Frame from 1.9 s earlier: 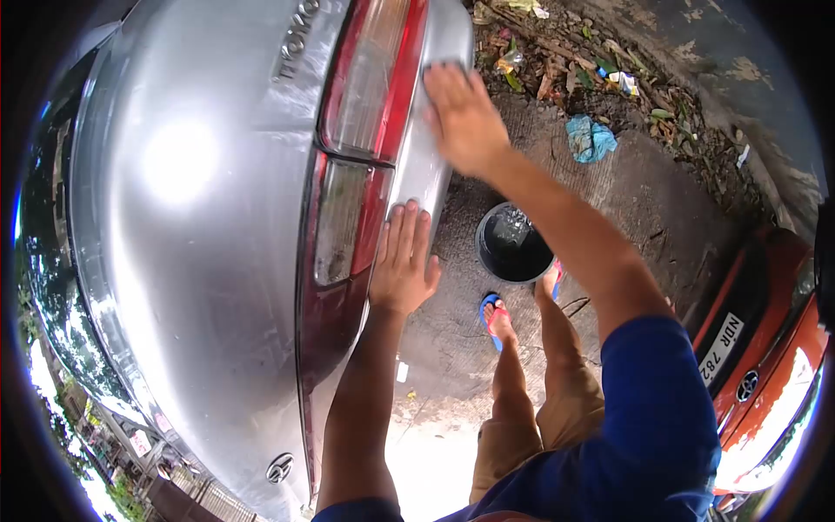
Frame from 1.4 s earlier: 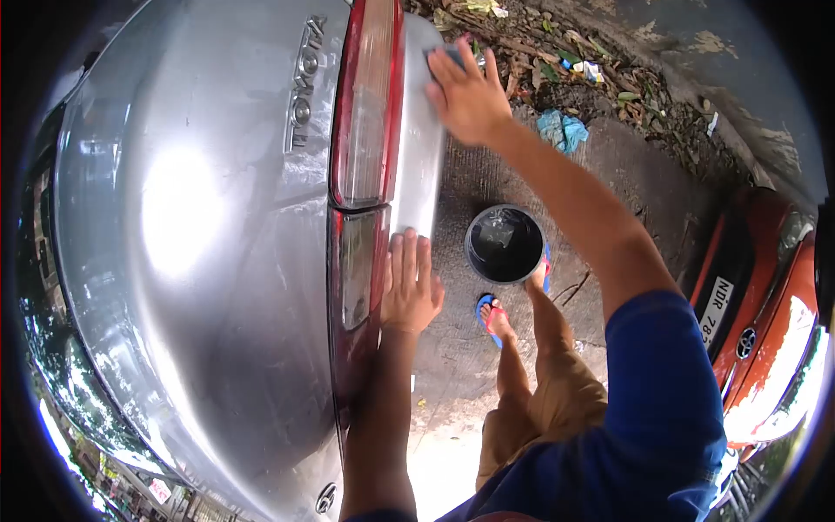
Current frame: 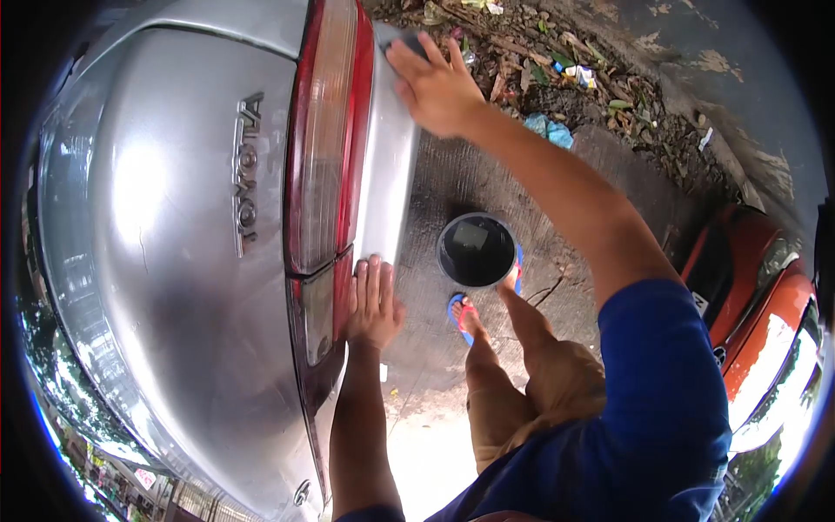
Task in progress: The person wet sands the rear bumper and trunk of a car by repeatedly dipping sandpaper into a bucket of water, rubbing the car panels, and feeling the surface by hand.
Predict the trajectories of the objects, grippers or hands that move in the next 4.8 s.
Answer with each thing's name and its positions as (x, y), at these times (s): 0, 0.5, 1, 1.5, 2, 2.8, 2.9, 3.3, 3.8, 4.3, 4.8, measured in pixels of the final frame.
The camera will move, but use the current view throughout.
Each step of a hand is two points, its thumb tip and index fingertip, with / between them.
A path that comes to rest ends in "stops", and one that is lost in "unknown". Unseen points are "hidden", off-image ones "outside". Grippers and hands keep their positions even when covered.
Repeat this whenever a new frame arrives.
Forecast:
dark gray folded sandpaper: (408, 46) (428, 36) (450, 26) (394, 37) (357, 14) (383, 23) (361, 9) (393, 28) (565, 264) (596, 276) (442, 73)
left hand: (393, 301)/(384, 265) (391, 299)/(382, 264) (416, 197)/(412, 144) (415, 194)/(412, 144) (418, 201)/(413, 150) (420, 192)/(418, 141) (420, 195)/(418, 145) (420, 193)/(418, 142) (435, 108)/(414, 55) (438, 87)/(418, 42) outside
right hand: (398, 82)/(389, 51) (384, 52)/(377, 24) (455, 15)/(438, 20) (368, 31)/(382, 16) (354, 27)/(366, 18) (368, 24)/(382, 16) (361, 19)/(375, 13) (388, 38)/(399, 31) (557, 263)/(559, 257) (594, 270)/(594, 267) (431, 75)/(443, 75)

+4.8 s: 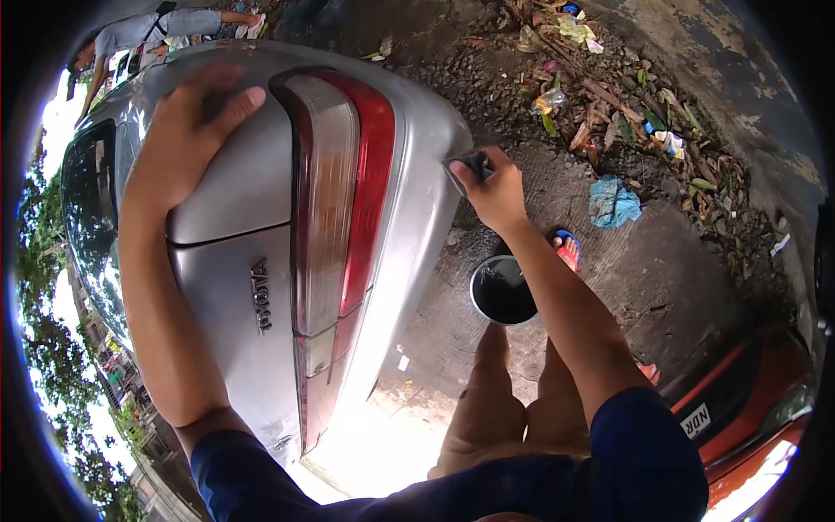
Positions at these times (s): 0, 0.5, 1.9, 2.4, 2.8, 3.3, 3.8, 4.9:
dark gray folded sandpaper: (471, 168) (457, 126) (454, 124) (454, 146) (445, 92) (453, 121) (454, 120) (520, 295)
left hand: (257, 101)/(238, 77) (302, 108)/(280, 93) (324, 114)/(312, 86) (327, 107)/(315, 87) (324, 100)/(316, 81) (329, 108)/(314, 82) (311, 101)/(297, 78) (400, 325)/(388, 306)
right hand: (457, 172)/(474, 168) (431, 119)/(454, 112) (427, 116)/(448, 104) (431, 124)/(451, 112) (424, 101)/(445, 91) (427, 116)/(451, 97) (440, 128)/(459, 119) (523, 290)/(518, 284)

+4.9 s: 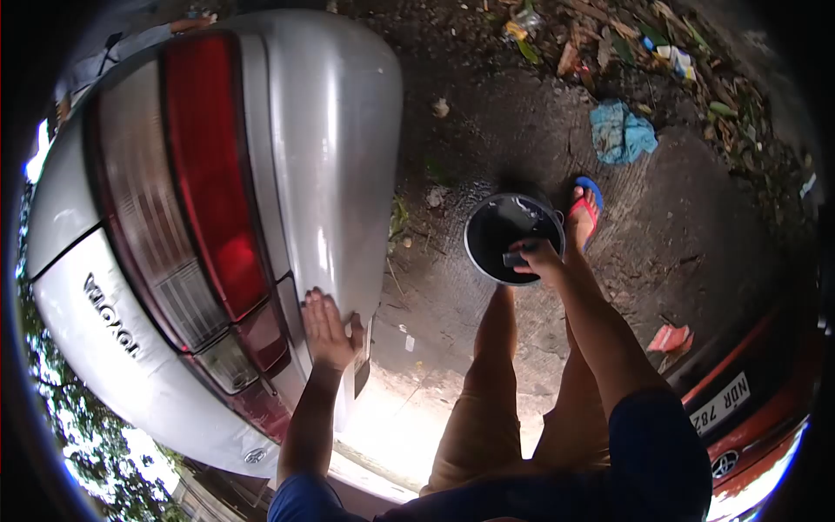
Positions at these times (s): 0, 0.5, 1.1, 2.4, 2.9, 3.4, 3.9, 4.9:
dark gray folded sandpaper: (517, 258) (531, 227) (488, 266) hidden hidden hidden hidden (392, 243)
left hand: (352, 316)/(323, 296) (352, 315)/(320, 298) (351, 27)/outside (363, 315)/(346, 296) (365, 310)/(351, 292) (356, 314)/(345, 303) (392, 242)/(399, 213) (352, 343)/(344, 332)
right hand: (520, 252)/(513, 244) (533, 216)/(533, 209) (489, 268)/(480, 256) (423, 130)/(422, 128) (505, 197)/(505, 183) (515, 209)/(525, 202) (513, 203)/(518, 202) (391, 285)/(397, 241)

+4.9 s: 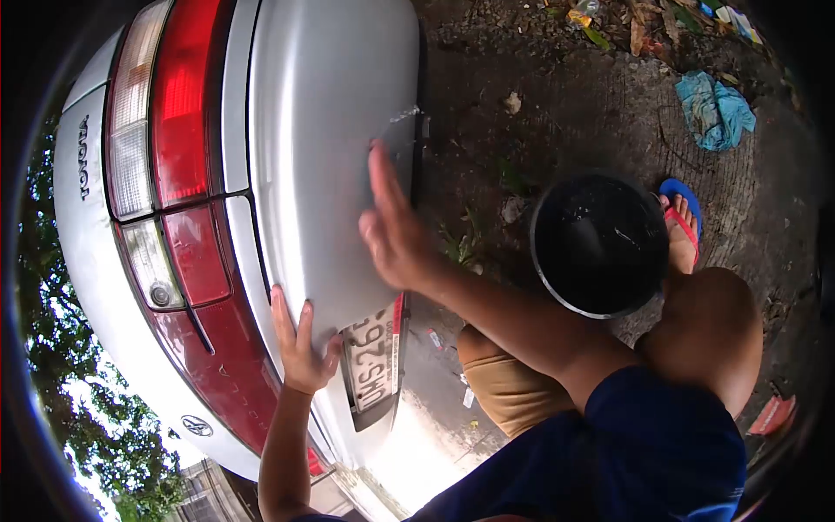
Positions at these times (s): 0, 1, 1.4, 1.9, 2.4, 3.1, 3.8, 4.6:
dark gray folded sandpaper: (374, 163) (383, 146) (386, 140) (384, 143) hidden hidden (360, 117) (325, 124)
right hand: (368, 229)/(386, 165) (365, 91)/(409, 41) (357, 180)/(399, 113) (356, 164)/(400, 94) (364, 137)/(412, 70) (370, 141)/(407, 80) (324, 176)/(365, 92) (291, 220)/(298, 125)

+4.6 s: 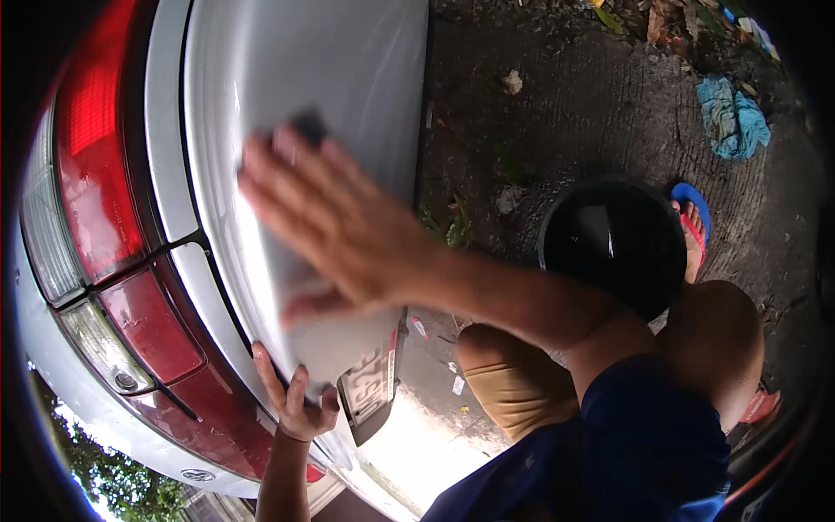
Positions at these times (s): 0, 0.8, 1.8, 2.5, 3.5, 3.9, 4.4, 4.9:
dark gray folded sandpaper: (300, 133) hidden hidden hidden (508, 167) (536, 168) (549, 226) hidden
left hand: (329, 392)/(297, 365) (332, 394)/(296, 367) (333, 393)/(296, 365) (330, 390)/(294, 364) (413, 263)/(419, 199) (423, 21)/outside (413, 218)/(422, 148) (347, 430)/(317, 432)
right hand: (267, 291)/(257, 137) (220, 181)/(266, 28) (243, 215)/(286, 31) (347, 48)/outside (552, 140)/(521, 130) (550, 166)/(532, 124) (556, 213)/(545, 206) (611, 183)/(604, 174)

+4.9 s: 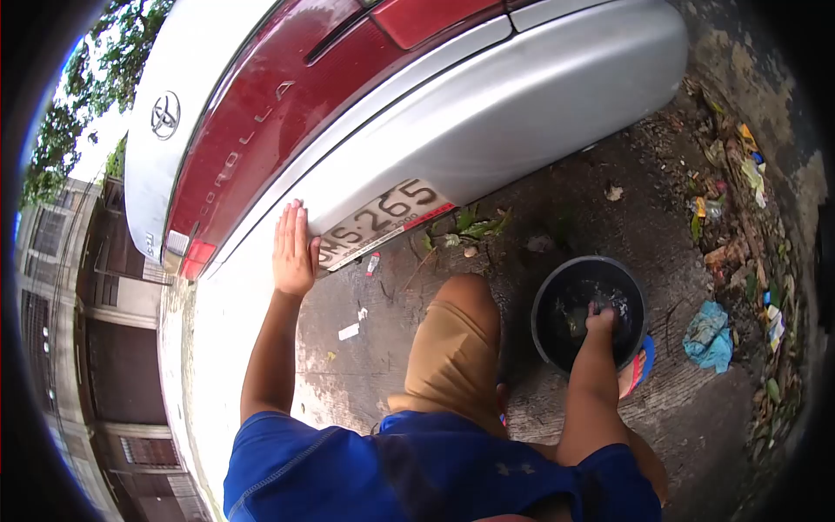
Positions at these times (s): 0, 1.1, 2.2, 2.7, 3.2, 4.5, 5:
dark gray folded sandpaper: hidden (563, 214) (573, 218) hidden hidden hidden (641, 151)
left hand: (316, 238)/(301, 209) (487, 197)/(520, 173) (369, 209)/(360, 122) (441, 154)/(445, 66) (173, 104)/(138, 93) outside outside
right hand: (608, 299)/(608, 292) (580, 181)/(564, 174) (558, 218)/(564, 201) (502, 258)/(505, 234) (530, 278)/(538, 267) (573, 329)/(576, 311) (640, 145)/(657, 133)

